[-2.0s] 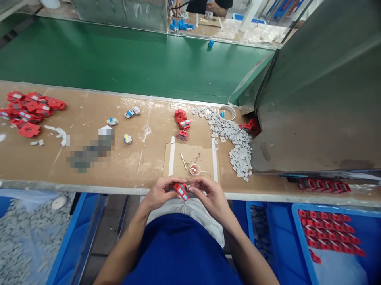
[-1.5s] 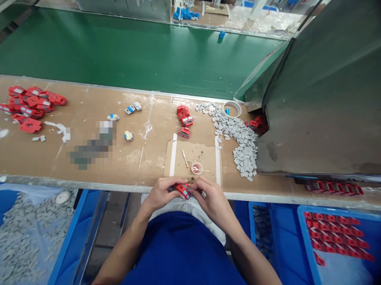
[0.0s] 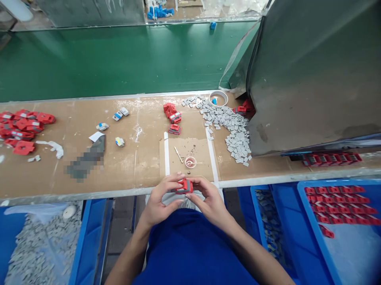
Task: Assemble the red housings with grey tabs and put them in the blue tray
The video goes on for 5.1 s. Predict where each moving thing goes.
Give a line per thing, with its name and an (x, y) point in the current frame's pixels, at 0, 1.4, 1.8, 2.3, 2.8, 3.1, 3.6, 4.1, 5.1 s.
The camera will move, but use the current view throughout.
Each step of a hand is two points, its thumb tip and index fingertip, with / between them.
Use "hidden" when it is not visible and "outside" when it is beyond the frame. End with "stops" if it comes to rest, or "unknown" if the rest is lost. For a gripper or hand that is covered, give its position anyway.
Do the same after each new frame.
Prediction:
red plastic housing: (185, 186) (187, 188) (204, 191) (308, 161) stops
red plastic housing: (174, 129) (174, 129) (174, 129) (171, 124) (163, 155) (169, 168) (177, 179) stops
thin glue applicator stick: (196, 164) (196, 164) (196, 164) (196, 164) (196, 164) (196, 164) (195, 160) (198, 161) (187, 174)
small grey tab: (186, 185) (187, 188) (205, 191) hidden hidden hidden hidden hidden hidden
left hand: (184, 197)/(184, 188) (189, 194)/(193, 181) (199, 194)/(207, 176) (180, 135)/(181, 130) (165, 153)/(163, 144) (172, 171)/(170, 161) (181, 182)/(180, 176) stops
right hand: (185, 194)/(184, 183) (194, 190)/(192, 193) (215, 196)/(217, 201) (309, 162)/(304, 165) (299, 176)/(294, 177) (215, 170)/(214, 162) (197, 159)/(193, 160) (205, 158)/(202, 160) (186, 174)/(179, 176)

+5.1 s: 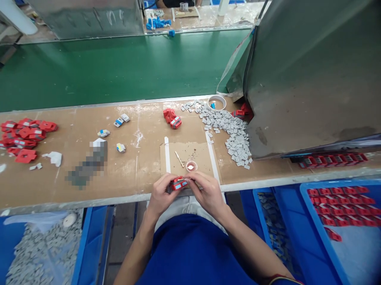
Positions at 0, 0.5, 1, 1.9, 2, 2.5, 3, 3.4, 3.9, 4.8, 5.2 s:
red plastic housing: (180, 184) (179, 183) (178, 183) (178, 187) (178, 187) (179, 191) (180, 192) (178, 193) (180, 197) (182, 193) (190, 188)
thin glue applicator stick: (189, 179) (197, 171) (197, 166) stops
small grey tab: hidden hidden hidden (217, 150) (204, 172) (184, 186) (183, 187) (181, 191) (182, 194) (183, 190) (191, 188)
left hand: (183, 184)/(182, 181) (182, 185)/(181, 181) (181, 185)/(180, 180) (178, 188)/(180, 173) (179, 190)/(179, 175) (182, 196)/(184, 183) (182, 196)/(184, 186) (182, 196)/(184, 187) (182, 199)/(185, 192) (182, 201)/(181, 192) (184, 193)/(187, 193)
right hand: (188, 179)/(181, 181) (204, 170)/(196, 170) (211, 156)/(206, 148) (217, 152)/(214, 151) (207, 172)/(202, 172) (182, 186)/(182, 185) (184, 188)/(184, 196) (184, 193)/(181, 196) (181, 194)/(183, 197) (184, 197)/(181, 189) (189, 195)/(187, 187)

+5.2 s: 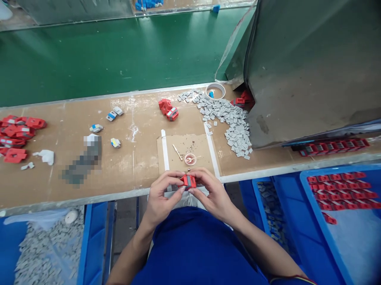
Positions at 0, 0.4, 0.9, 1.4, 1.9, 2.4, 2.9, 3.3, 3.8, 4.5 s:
red plastic housing: (189, 181) (191, 180) (187, 183) (187, 186) (317, 169) (312, 147) (302, 150) stops
red plastic housing: (172, 114) (172, 114) (172, 114) (172, 114) (172, 114) (172, 114) (172, 114) (154, 165) (165, 175) (179, 176)
left hand: (183, 187)/(185, 186) (184, 184)/(187, 184) (187, 188)/(191, 177) (189, 189)/(197, 178) (175, 172)/(178, 163) (165, 159)/(166, 156) (174, 120)/(174, 114) (166, 164)/(157, 161) (171, 181)/(167, 169) (183, 180)/(181, 172)
right hand: (188, 188)/(186, 180) (191, 188)/(188, 178) (194, 186)/(191, 182) (195, 186)/(195, 191) (319, 168)/(314, 172) (311, 144)/(306, 149) (306, 171)/(302, 171) (206, 164)/(204, 155) (196, 156)/(193, 155) (204, 154)/(206, 158)

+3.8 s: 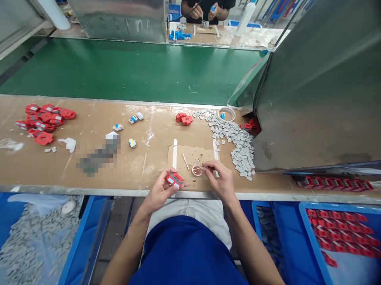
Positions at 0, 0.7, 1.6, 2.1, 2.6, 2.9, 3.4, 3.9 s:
red plastic housing: (174, 180) (185, 183) (186, 185) (184, 183) (184, 183) (183, 183) (183, 187) (184, 190)
thin glue applicator stick: (201, 168) (206, 169) (196, 180) (205, 174) stops
small grey tab: hidden hidden hidden hidden hidden (221, 141) (218, 164) (189, 185)
left hand: (180, 186)/(176, 175) (188, 188)/(187, 180) (188, 188)/(188, 182) (187, 188)/(187, 182) (188, 187)/(187, 182) (186, 187)/(186, 181) (185, 192)/(187, 177) (185, 195)/(187, 182)
right hand: (204, 168)/(201, 166) (212, 167)/(213, 172) (198, 179)/(201, 185) (212, 173)/(213, 179) (227, 145)/(224, 142) (223, 143)/(220, 145) (219, 165)/(216, 167) (188, 183)/(189, 187)

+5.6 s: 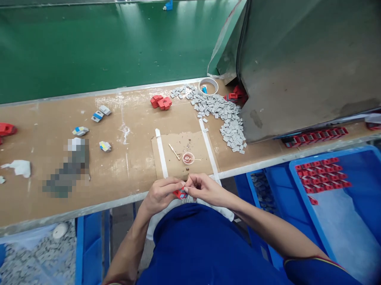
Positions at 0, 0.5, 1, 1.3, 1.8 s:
red plastic housing: (181, 192) (181, 186) (186, 183) (187, 188) (190, 190)
small grey tab: (184, 188) (180, 184) (187, 183) (188, 188) (193, 190)
left hand: (181, 192)/(187, 188) (180, 192)/(176, 184) (182, 187)/(182, 186) (182, 191)/(183, 190) (183, 198)/(186, 189)
right hand: (179, 191)/(188, 191) (181, 194)/(178, 176) (185, 190)/(176, 180) (185, 192)/(178, 185) (190, 196)/(186, 186)

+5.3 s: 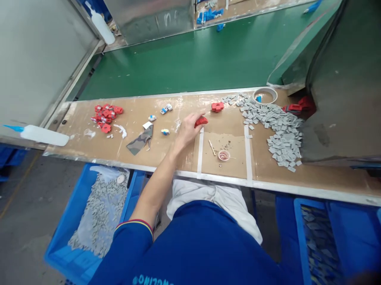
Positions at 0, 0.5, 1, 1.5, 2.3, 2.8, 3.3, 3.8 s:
red plastic housing: (201, 122) (196, 163) (191, 150) (209, 151) (213, 157) stops
thin glue applicator stick: (231, 158) (231, 158) (231, 158) (230, 154) (226, 158) (218, 159) (219, 157) (229, 150)
left hand: (201, 124)/(204, 116) (197, 162)/(196, 158) (195, 158)/(194, 152) (205, 164)/(207, 156) (212, 168)/(214, 162) (212, 168)/(214, 163) (212, 168)/(215, 163) (211, 167)/(211, 161)

